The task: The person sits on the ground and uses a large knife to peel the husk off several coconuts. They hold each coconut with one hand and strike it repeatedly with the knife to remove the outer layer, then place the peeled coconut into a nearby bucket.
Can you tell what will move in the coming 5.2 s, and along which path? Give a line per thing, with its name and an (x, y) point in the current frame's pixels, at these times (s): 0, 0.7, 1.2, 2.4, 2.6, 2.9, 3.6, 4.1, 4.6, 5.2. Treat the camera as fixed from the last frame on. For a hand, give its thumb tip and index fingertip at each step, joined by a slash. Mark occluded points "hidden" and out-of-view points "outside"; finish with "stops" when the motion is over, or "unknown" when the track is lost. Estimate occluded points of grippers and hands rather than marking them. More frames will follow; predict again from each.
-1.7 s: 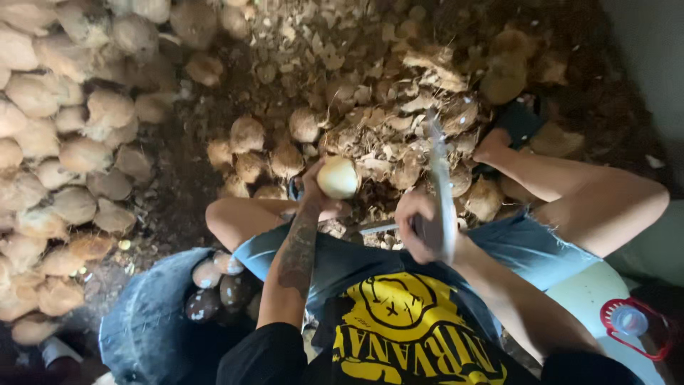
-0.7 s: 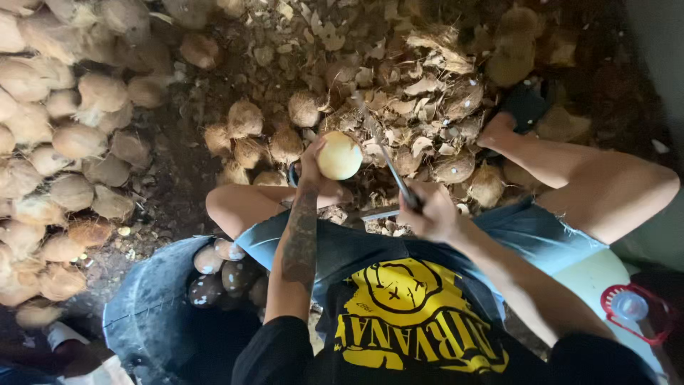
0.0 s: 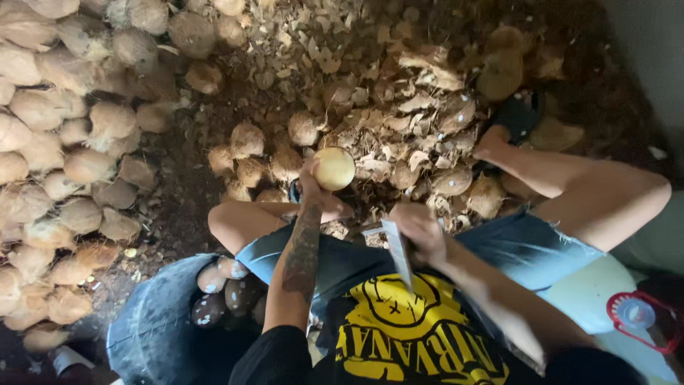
pale peeled coconut: (333, 169) (339, 172) (333, 175) (335, 169) (340, 172) (343, 175) (338, 175) (349, 175) (338, 170) (338, 155)
large curved knife: (398, 251) (408, 198) (416, 157) (352, 192) (371, 181) (383, 183) (368, 191) (395, 154) (393, 117) (399, 113)
left hand: (321, 157)/(323, 158) (323, 159)/(329, 159) (337, 197)/(315, 164) (314, 158)/(332, 158) (319, 156)/(334, 156) (328, 159)/(341, 158) (315, 155)/(339, 152) (336, 153)/(345, 157) (326, 157)/(339, 164) (311, 148)/(329, 148)
right hand: (384, 238)/(390, 239) (396, 229)/(404, 234) (407, 199)/(407, 195) (374, 226)/(376, 218) (385, 220)/(385, 216) (394, 226)/(391, 221) (396, 214)/(390, 207) (381, 194)/(398, 177) (394, 145)/(406, 131) (334, 136)/(335, 138)

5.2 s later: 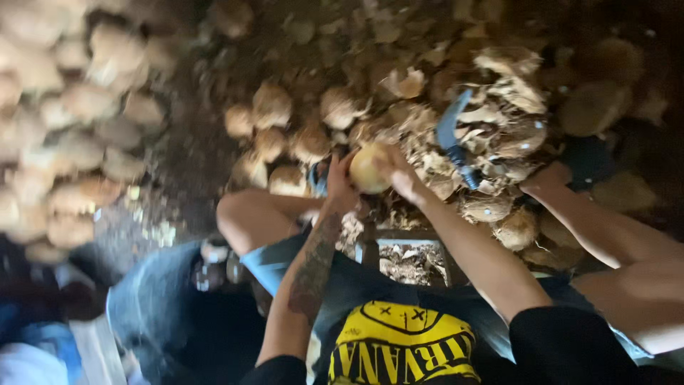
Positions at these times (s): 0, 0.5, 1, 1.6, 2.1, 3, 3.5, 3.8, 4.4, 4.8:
pale peeled coconut: (371, 169) (228, 223) (222, 290) (252, 280) (246, 281) stops
large curved knife: (451, 137) (451, 137) (451, 137) (451, 137) (451, 137) (451, 137) (449, 134) (448, 132) (444, 151) (472, 213)
brown fibrous coconut: (310, 144) hidden hidden hidden hidden (304, 134) (308, 142) (315, 151) (374, 179) (410, 212)
left hand: (341, 151)/(361, 151) (173, 262)/(212, 216) (185, 326)/(215, 284) (210, 319)/(239, 293) (123, 274)/(177, 229) (316, 138)/(291, 138) (325, 141)/(289, 137) (331, 143)/(305, 132) (361, 184)/(377, 171) (378, 211)/(382, 170)
right hand: (372, 150)/(371, 144) (227, 209)/(217, 186) (205, 285)/(210, 267) (248, 276)/(246, 267) (185, 187)/(173, 169) (378, 85)/(381, 73) (442, 184)/(463, 156) (438, 183)/(465, 155) (418, 193)/(430, 198) (456, 215)/(429, 227)

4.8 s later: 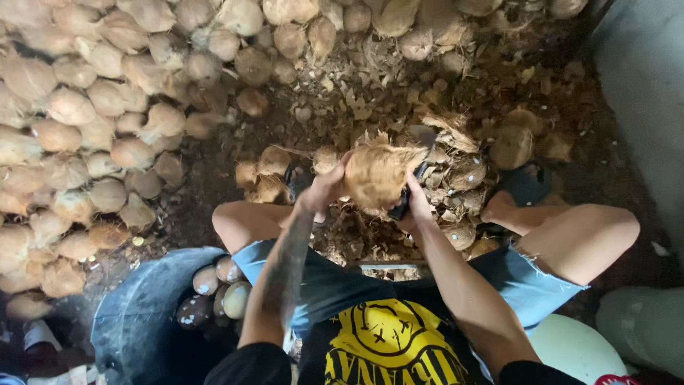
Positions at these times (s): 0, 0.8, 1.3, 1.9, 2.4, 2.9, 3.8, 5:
large curved knife: (417, 163) (495, 226) (470, 250) (372, 205) (444, 160) (427, 138) (441, 110) (440, 123)
brown fibrous coconut: (376, 175) (352, 185) (349, 182) (346, 184) (368, 187) (372, 195) (375, 196) (330, 188)
left hand: (353, 179)/(357, 161) (331, 167)/(343, 169) (325, 174)/(340, 174) (322, 178)/(336, 173) (344, 173)/(359, 170) (358, 171)/(386, 176) (358, 201)/(380, 178) (320, 180)/(335, 168)
right hand: (403, 156)/(389, 175) (392, 212)/(394, 217) (385, 222)/(384, 225) (379, 232)/(382, 239) (389, 182)/(408, 177) (378, 178)/(389, 178) (404, 134)/(400, 141) (426, 141)/(446, 123)

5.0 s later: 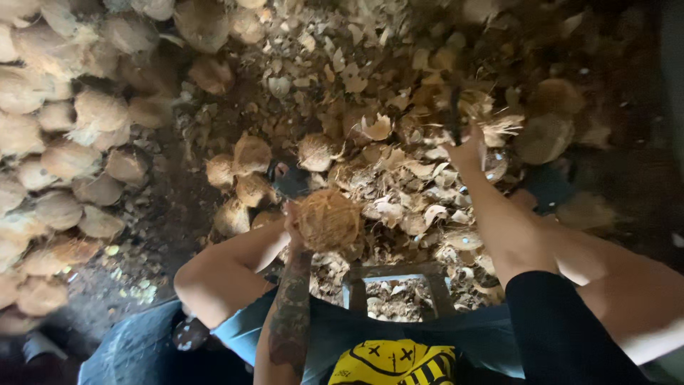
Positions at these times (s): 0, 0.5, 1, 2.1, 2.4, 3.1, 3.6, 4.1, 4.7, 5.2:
large curved knife: (455, 115) (447, 195) (430, 215) (391, 258) (472, 310) (387, 267) (390, 274) (405, 258) (369, 265) (394, 252)
brown fibrous coconut: (327, 220) (336, 219) (339, 226) (342, 227) (344, 234) (341, 236) (345, 258) (343, 240) (346, 256) (348, 243)
left hand: (315, 215)/(330, 190) (328, 239)/(326, 186) (312, 221)/(330, 210) (334, 228)/(348, 216) (323, 229)/(339, 222) (318, 224)/(322, 242) (328, 233)/(332, 250) (316, 234)/(339, 223) (336, 228)/(340, 253) (328, 229)/(344, 224)
right hand: (440, 149)/(466, 125) (418, 227)/(424, 236) (397, 305)/(400, 304) (401, 300)/(404, 305) (403, 320)/(410, 323) (394, 311)/(396, 304) (398, 314)/(405, 321) (393, 304)/(398, 303) (391, 322)/(399, 327) (397, 306)/(404, 319)

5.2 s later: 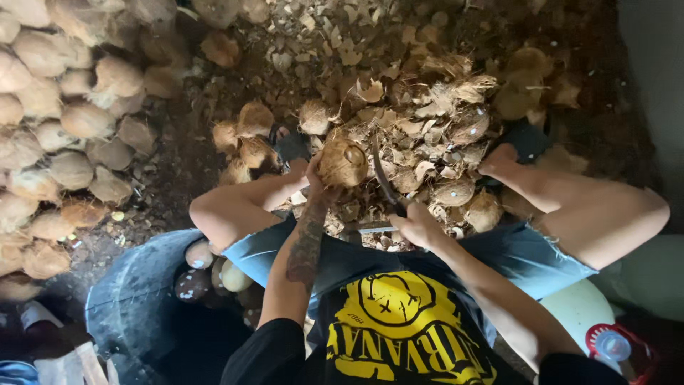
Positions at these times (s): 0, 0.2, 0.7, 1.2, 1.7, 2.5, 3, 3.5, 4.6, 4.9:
large curved knife: (384, 180) (434, 222) (418, 190) (407, 181) (406, 182) (371, 188) (465, 146) (402, 180) (390, 194) (379, 203)
brown fibrous coconut: (342, 164) (341, 160) (332, 160) (332, 153) (333, 150) (335, 158) (348, 170) (327, 156) (332, 160) (334, 164)
left hand: (324, 148)/(338, 148) (317, 150)/(336, 141) (303, 141)/(330, 138) (303, 145)/(330, 136) (320, 144)/(342, 138) (314, 148)/(341, 156) (329, 145)/(349, 167) (306, 140)/(331, 136) (311, 143)/(333, 143) (313, 147)/(336, 146)
right hand: (387, 229)/(394, 242) (388, 234)/(391, 240) (393, 221)/(403, 234) (396, 232)/(406, 242) (393, 222)/(399, 232) (375, 236)/(388, 229) (399, 225)/(406, 234) (394, 215)/(401, 237) (387, 241)/(396, 255) (385, 229)/(382, 227)

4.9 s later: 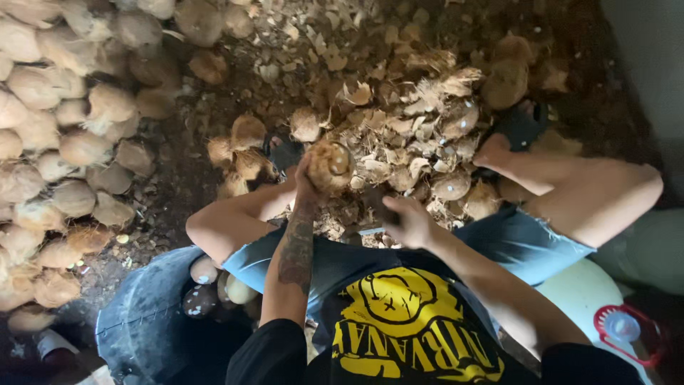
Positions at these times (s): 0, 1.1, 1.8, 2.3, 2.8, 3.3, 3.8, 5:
large curved knife: (376, 203) (414, 230) (379, 187) (366, 193) (451, 242) (459, 261) (470, 277) (468, 277)
left hand: (307, 152)/(330, 149) (329, 149)/(348, 151) (327, 149)/(340, 151) (312, 153)/(327, 147) (311, 150)/(328, 150) (315, 151)/(333, 145) (312, 153)/(328, 148) (318, 150)/(335, 150)
right hand: (383, 229)/(381, 226) (387, 218)/(387, 225) (389, 233)/(390, 229) (381, 225)/(385, 233) (388, 228)/(390, 232) (396, 219)/(391, 231) (388, 235)/(390, 237) (384, 231)/(385, 230)

